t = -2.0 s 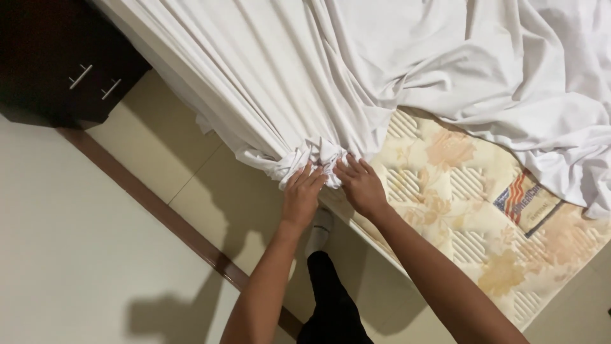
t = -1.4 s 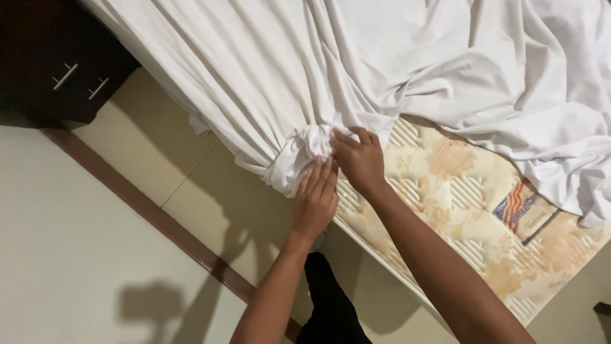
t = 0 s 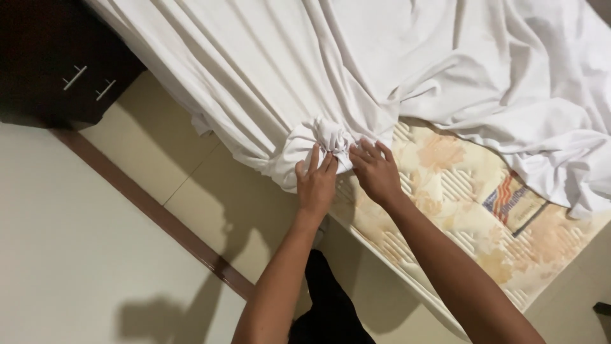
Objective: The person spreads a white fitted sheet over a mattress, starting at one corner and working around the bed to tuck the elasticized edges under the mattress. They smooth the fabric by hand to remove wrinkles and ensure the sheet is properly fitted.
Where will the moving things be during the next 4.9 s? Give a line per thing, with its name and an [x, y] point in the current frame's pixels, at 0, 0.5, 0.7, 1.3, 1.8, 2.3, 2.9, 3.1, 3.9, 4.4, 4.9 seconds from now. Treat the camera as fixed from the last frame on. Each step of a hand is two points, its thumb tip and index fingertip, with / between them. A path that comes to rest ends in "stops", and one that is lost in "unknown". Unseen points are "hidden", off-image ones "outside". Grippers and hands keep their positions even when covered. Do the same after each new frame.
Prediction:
white bed sheet: [353, 67] [352, 58] [354, 62] [364, 71] [361, 78] [359, 82] [370, 87] [378, 95] [375, 97] [343, 100] [332, 87]
left hand: [332, 171]/[335, 158] [361, 207]/[360, 198] [380, 229]/[377, 221] [444, 261]/[438, 249] [454, 268]/[449, 259] [441, 250]/[438, 237] [382, 172]/[375, 164] [397, 182]/[395, 163] [424, 211]/[427, 202] [542, 264]/[544, 248] [571, 324]/[564, 295]
right hand: [357, 169]/[351, 155] [381, 195]/[373, 186] [402, 214]/[387, 203] [469, 245]/[453, 236] [477, 251]/[462, 243] [464, 234]/[457, 223] [411, 201]/[410, 174] [410, 202]/[408, 173] [438, 209]/[433, 198] [561, 259]/[557, 250] outside

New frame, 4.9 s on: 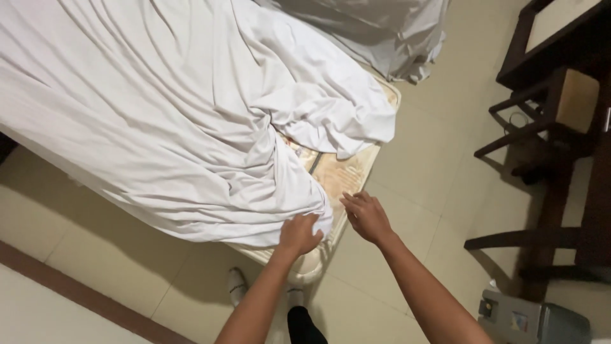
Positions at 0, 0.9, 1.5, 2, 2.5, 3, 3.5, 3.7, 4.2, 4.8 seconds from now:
white bed sheet: [196, 115] [203, 100] stops
left hand: [321, 232]/[319, 215] [265, 267]/[247, 242] [290, 311]/[265, 286] [337, 304]/[310, 281] [398, 252]/[374, 231] [405, 224]/[380, 207] [380, 193]/[356, 180] [374, 183]/[352, 172] [359, 163]/[342, 156] [349, 141]/[326, 136]
right hand: [348, 211]/[341, 199] [352, 230]/[345, 205] [375, 248]/[368, 218] [413, 231]/[411, 197] [473, 191]/[467, 158] [475, 155]/[469, 124] [434, 129]/[423, 100] [419, 124]/[406, 100] [390, 126]/[377, 108] [360, 127]/[345, 107]

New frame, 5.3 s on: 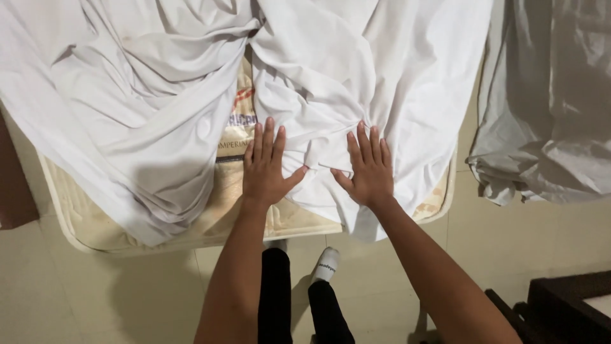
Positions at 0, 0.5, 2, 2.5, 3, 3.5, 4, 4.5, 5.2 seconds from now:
white bed sheet: [272, 67] [269, 57] [308, 123] [352, 158] [380, 185] [365, 170] [395, 266] [405, 276] [412, 201]
left hand: [304, 170]/[280, 127] [301, 170]/[280, 129] [295, 167]/[288, 152] [348, 229]/[337, 214] [365, 238]/[361, 228] [342, 247]/[336, 238] [349, 249]/[339, 222] [373, 252]/[378, 237] [396, 226]/[389, 208]
right hand: [334, 170]/[351, 132] [335, 169]/[352, 134] [345, 175]/[353, 147] [389, 206]/[383, 185] [374, 224]/[374, 193] [373, 210]/[358, 197] [393, 278]/[379, 274] [430, 264]/[419, 253] [430, 200]/[422, 194]

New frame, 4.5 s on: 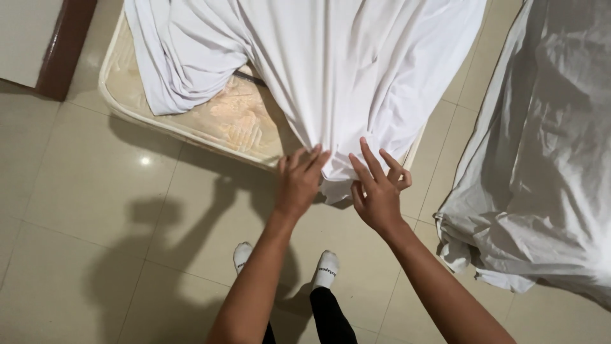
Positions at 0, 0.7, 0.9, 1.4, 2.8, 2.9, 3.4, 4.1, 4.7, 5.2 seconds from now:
white bed sheet: [320, 62] [330, 29] [323, 23] [314, 14] outside [301, 2] [304, 16] [308, 51] [304, 65] [302, 71]
left hand: [319, 165]/[327, 150] [343, 141]/[341, 120] [334, 128]/[329, 101] [323, 100]/[320, 77] [312, 58]/[309, 39] [304, 71]/[307, 49] [282, 87]/[283, 82] [273, 159]/[276, 153] [280, 164]/[274, 150] [281, 166]/[275, 152]
right hand: [359, 184]/[351, 159] [375, 131]/[369, 117] [387, 107]/[384, 90] [369, 86]/[370, 62] [333, 64]/[327, 46] [335, 63]/[327, 47] [318, 92]/[307, 75] [310, 165]/[301, 149] [300, 173]/[295, 147] [300, 173]/[296, 147]

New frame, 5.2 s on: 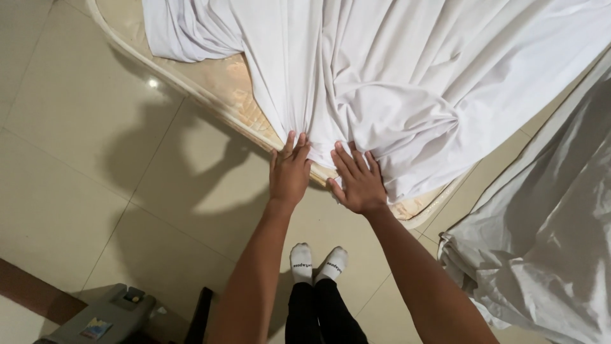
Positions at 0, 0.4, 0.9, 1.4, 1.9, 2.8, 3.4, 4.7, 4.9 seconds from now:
white bed sheet: [372, 67] [373, 66] [408, 82] [414, 78] [416, 57] [507, 35] [525, 42] outside outside
left hand: [310, 163]/[309, 146] [310, 164]/[309, 146] [308, 165]/[308, 145] [307, 167]/[309, 149] [298, 156]/[302, 139] [293, 144]/[295, 121] [346, 176]/[327, 138] [449, 190]/[462, 160] [448, 187]/[457, 154]
right hand: [330, 180]/[335, 151] [332, 182]/[334, 158] [333, 188]/[329, 169] [335, 190]/[334, 173] [335, 186]/[330, 163] [335, 199]/[331, 176] [393, 194]/[402, 164] [528, 135]/[529, 134] [536, 149]/[541, 134]

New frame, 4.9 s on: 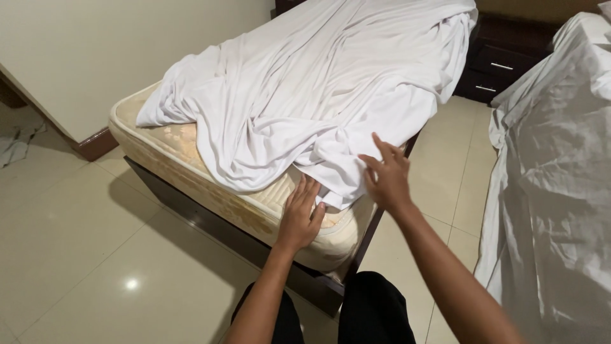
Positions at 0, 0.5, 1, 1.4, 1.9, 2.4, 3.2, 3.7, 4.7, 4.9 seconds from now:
white bed sheet: [325, 86] [330, 84] [333, 89] [330, 85] [332, 86] [328, 90] [324, 98] [312, 98] [312, 105] [316, 104]
left hand: [322, 203]/[317, 178] [312, 196]/[307, 182] [310, 208]/[315, 196] [330, 212]/[331, 194] [272, 167]/[270, 156] [307, 197]/[312, 185] [268, 193]/[271, 179] [287, 204]/[280, 199] [233, 233]/[239, 217] [222, 242]/[225, 228]
right hand: [365, 171]/[360, 161] [336, 188]/[330, 181] [354, 208]/[349, 202] [352, 209]/[342, 197] [365, 196]/[356, 183] [323, 217]/[317, 187] [297, 237]/[293, 198] [309, 206]/[302, 198] [277, 234]/[269, 225] [250, 251]/[242, 229]

